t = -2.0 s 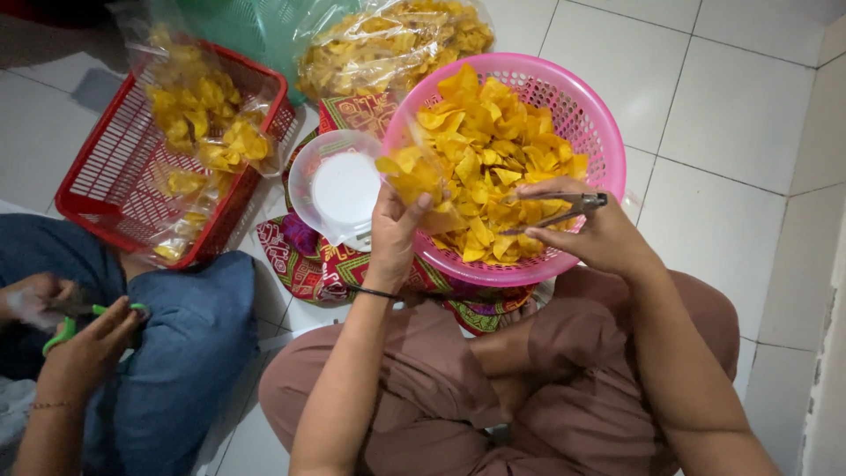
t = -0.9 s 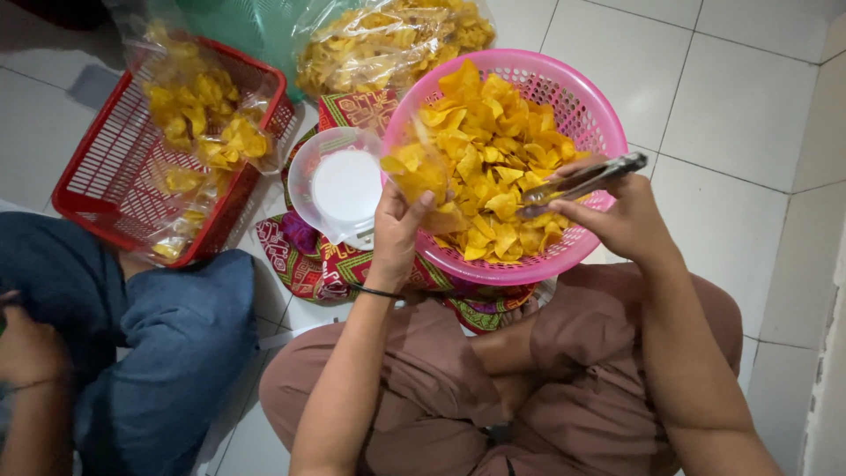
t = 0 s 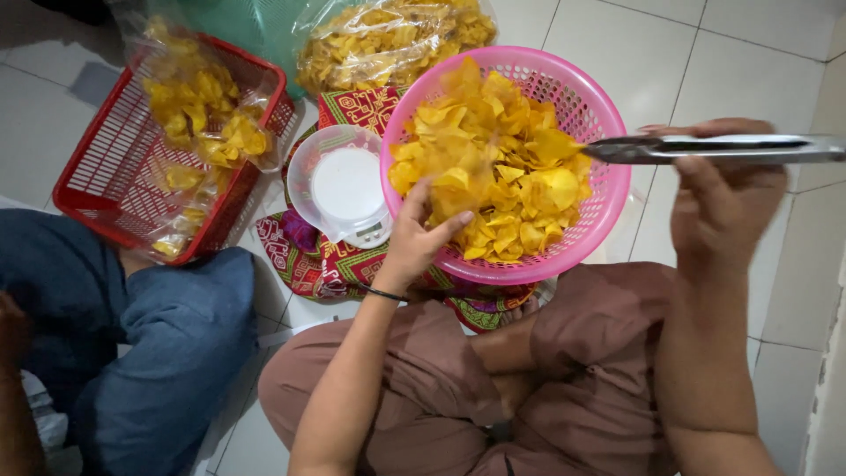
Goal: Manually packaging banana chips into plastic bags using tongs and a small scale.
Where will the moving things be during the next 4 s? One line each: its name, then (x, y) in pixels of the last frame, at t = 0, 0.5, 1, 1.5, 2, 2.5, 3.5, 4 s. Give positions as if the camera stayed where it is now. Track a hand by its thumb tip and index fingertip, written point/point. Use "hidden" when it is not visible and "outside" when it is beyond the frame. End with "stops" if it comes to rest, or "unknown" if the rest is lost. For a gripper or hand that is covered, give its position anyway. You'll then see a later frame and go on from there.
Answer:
metal tongs: (714, 149) (716, 185) (740, 162) (654, 144) (550, 180) (543, 192) stops
small clear bag of banana chips: (456, 178) (479, 191) (453, 180) (407, 193) (408, 191) (397, 177) (406, 172) (404, 182)
left hand: (467, 221)/(453, 179) (478, 233)/(461, 188) (461, 227)/(444, 185) (411, 203)/(399, 167) (414, 199)/(400, 152) (413, 195)/(377, 145) (422, 193)/(402, 152) (410, 190)/(394, 153)
right hand: (675, 162)/(711, 131) (655, 201)/(723, 168) (674, 175)/(752, 129) (606, 155)/(644, 118) (533, 212)/(541, 162) (526, 214)/(535, 163) (526, 217)/(530, 171) (529, 217)/(533, 172)

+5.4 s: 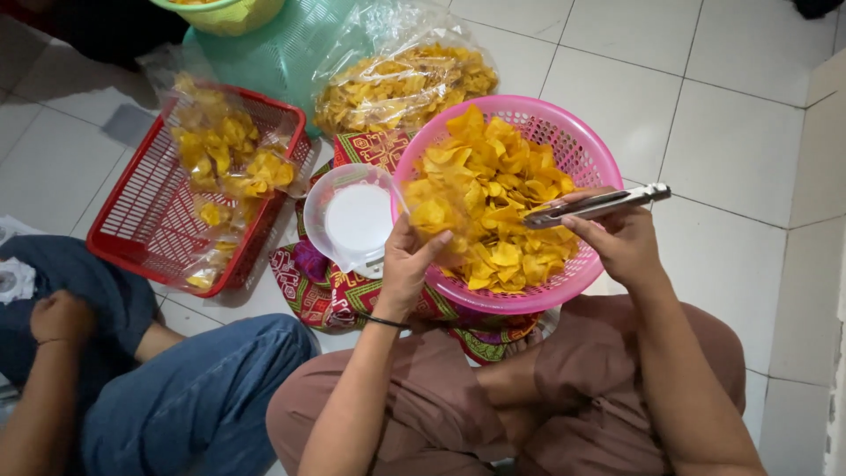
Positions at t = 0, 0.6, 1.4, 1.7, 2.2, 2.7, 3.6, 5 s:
metal tongs: (598, 205) (568, 209) (705, 247) (667, 253) (597, 214) (568, 220) (551, 292) (530, 276)
small clear bag of banana chips: (434, 212) (442, 212) (496, 229) (493, 229) (428, 225) (399, 226) (428, 144) (192, 143)
left hand: (450, 236)/(433, 202) (458, 242)/(441, 209) (488, 267)/(484, 224) (486, 267)/(483, 224) (430, 235)/(415, 203) (379, 195)/(376, 182) (395, 77)/(389, 81) (189, 190)/(194, 189)
right hand: (561, 222)/(565, 197) (537, 227)/(543, 207) (641, 248)/(693, 220) (596, 257)/(632, 220) (558, 229)/(571, 188) (538, 245)/(545, 227) (523, 285)/(538, 266) (505, 282)/(525, 247)

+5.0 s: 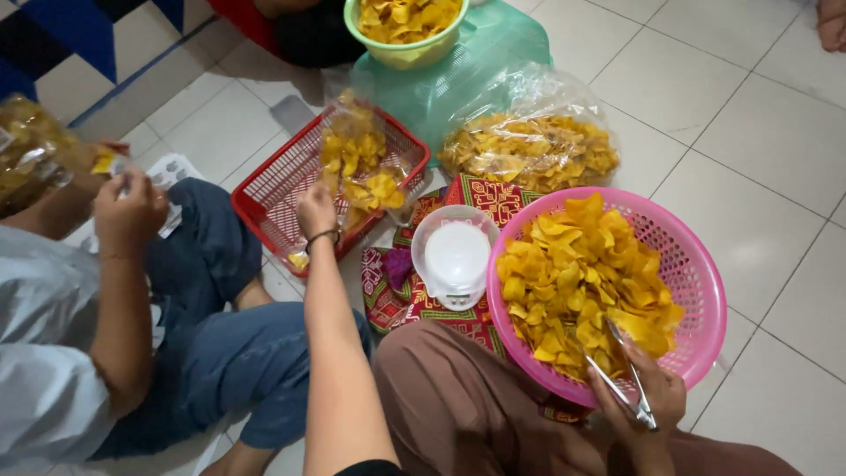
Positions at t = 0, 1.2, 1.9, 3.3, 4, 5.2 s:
metal tongs: (625, 377) (663, 458) (723, 446) (713, 326) (843, 472) (674, 445)
small clear bag of banana chips: (346, 156) (365, 151) stops
empty clear plastic bag: hidden hidden hidden (653, 389) (708, 392) (547, 332)
empty clear plastic bag: hidden hidden hidden hidden (792, 415) (623, 417)
left hand: (324, 190)/(327, 189) (587, 411)/(554, 326) (660, 430)/(648, 360) (601, 410)/(607, 385) (712, 462)/(699, 388) (539, 324)/(562, 310)
right hand: (595, 372)/(629, 346) outside/(639, 411) outside/(690, 393) (700, 349)/(696, 347) (777, 458)/(774, 444) (631, 467)/(630, 443)

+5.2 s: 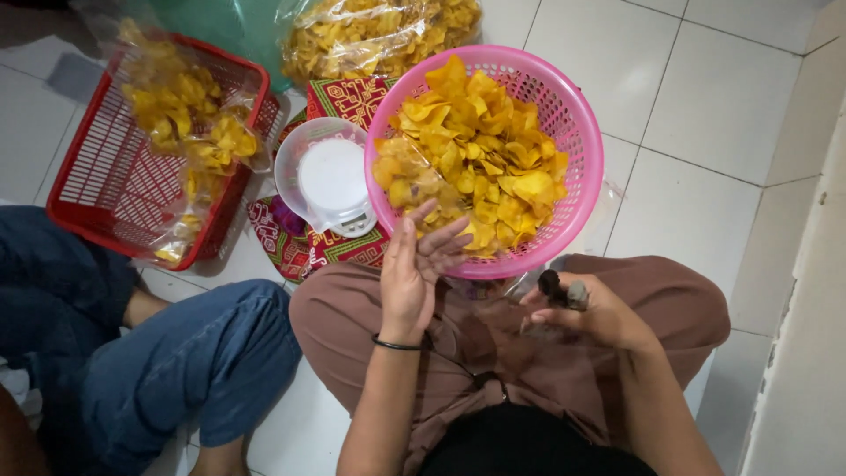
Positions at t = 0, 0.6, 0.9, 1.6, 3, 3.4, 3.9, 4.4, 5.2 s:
metal tongs: (562, 292) (581, 317) (723, 193) (689, 232) (576, 282) (584, 277) (569, 285) (576, 283) (592, 272)
empty clear plastic bag: (443, 225) (330, 245) (283, 224) (435, 249) (487, 288) (504, 281) (497, 264) (495, 276) (479, 277)
empty clear plastic bag: (496, 291) (554, 360) (646, 209) (610, 226) stops
left hand: (403, 226)/(429, 201) (297, 228)/(312, 208) (279, 240)/(293, 213) (426, 254)/(434, 235) (422, 256)/(434, 245) (492, 286)/(500, 260) (509, 292)/(499, 298) (502, 286)/(506, 288) (519, 289)/(508, 292)
right hand: (528, 326)/(525, 305) (566, 339)/(560, 332) (678, 203)/(693, 189) (650, 219)/(643, 225) (535, 299)/(547, 304) (541, 292)/(545, 294) (532, 306)/(522, 299) (539, 306)/(530, 290) (584, 276)/(539, 267)

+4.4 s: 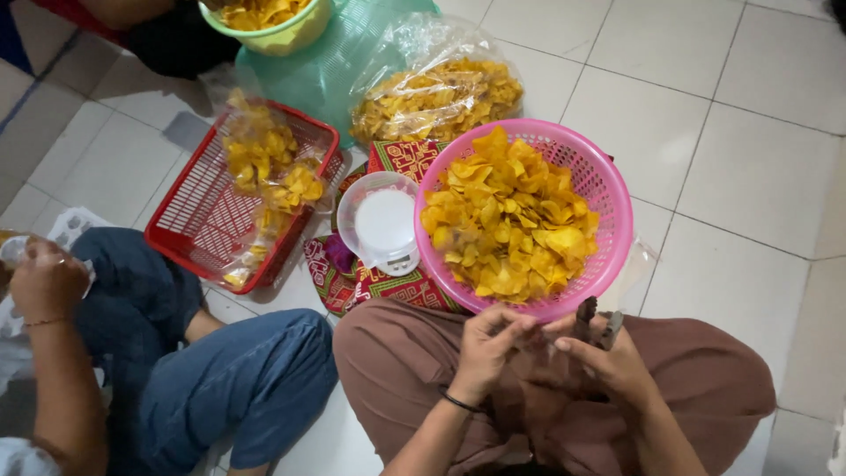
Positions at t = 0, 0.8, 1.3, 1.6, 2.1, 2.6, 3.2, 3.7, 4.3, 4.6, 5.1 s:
metal tongs: (596, 328) (610, 316) (611, 344) (577, 358) (586, 353) (537, 392) (550, 357) (561, 356) (537, 343) (526, 334) (532, 329)
empty clear plastic bag: (522, 324) (508, 319) (468, 301) (485, 309) (532, 308) (503, 305) (519, 320) (514, 322) (488, 313) (483, 306) (491, 311)
left hand: (525, 324)/(528, 326) (541, 327)/(530, 330) (504, 302)/(495, 306) (515, 321)/(516, 318) (540, 340)/(536, 314) (518, 324)/(495, 286) (513, 326)/(517, 291) (507, 315)/(496, 282) (492, 312)/(484, 288) (502, 315)/(488, 282) (491, 325)/(523, 314)
right hand: (561, 348)/(552, 332) (600, 317)/(561, 310) (595, 366)/(591, 338) (567, 381)/(570, 339) (573, 375)/(558, 306) (553, 379)/(530, 320) (545, 382)/(547, 353) (555, 383)/(551, 351) (553, 385)/(556, 360) (537, 382)/(551, 367) (544, 370)/(553, 357)

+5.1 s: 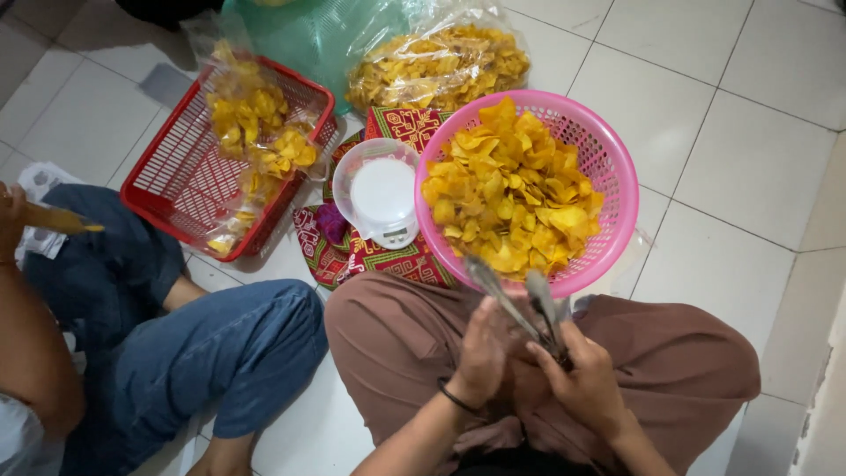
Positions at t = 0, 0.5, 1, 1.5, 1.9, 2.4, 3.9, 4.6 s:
metal tongs: (526, 311) (516, 312) (509, 324) (498, 324) (520, 312) (513, 314) (565, 290) (593, 264)
empty clear plastic bag: (486, 291) (464, 297) (451, 294) (476, 288) (445, 288) (445, 288) (370, 175) (368, 170)
left hand: (486, 305)/(519, 295) (476, 285)/(490, 262) (466, 288)/(487, 275) (504, 305)/(512, 300) (467, 292)/(465, 275) (468, 290)/(467, 280) (373, 161)/(377, 162) (392, 167)/(393, 169)
right hand: (535, 353)/(545, 340) (531, 353)/(539, 343) (527, 362)/(535, 351) (529, 359)/(530, 335) (540, 355)/(552, 342) (532, 356)/(543, 345) (577, 339)/(571, 320) (572, 275)/(608, 231)

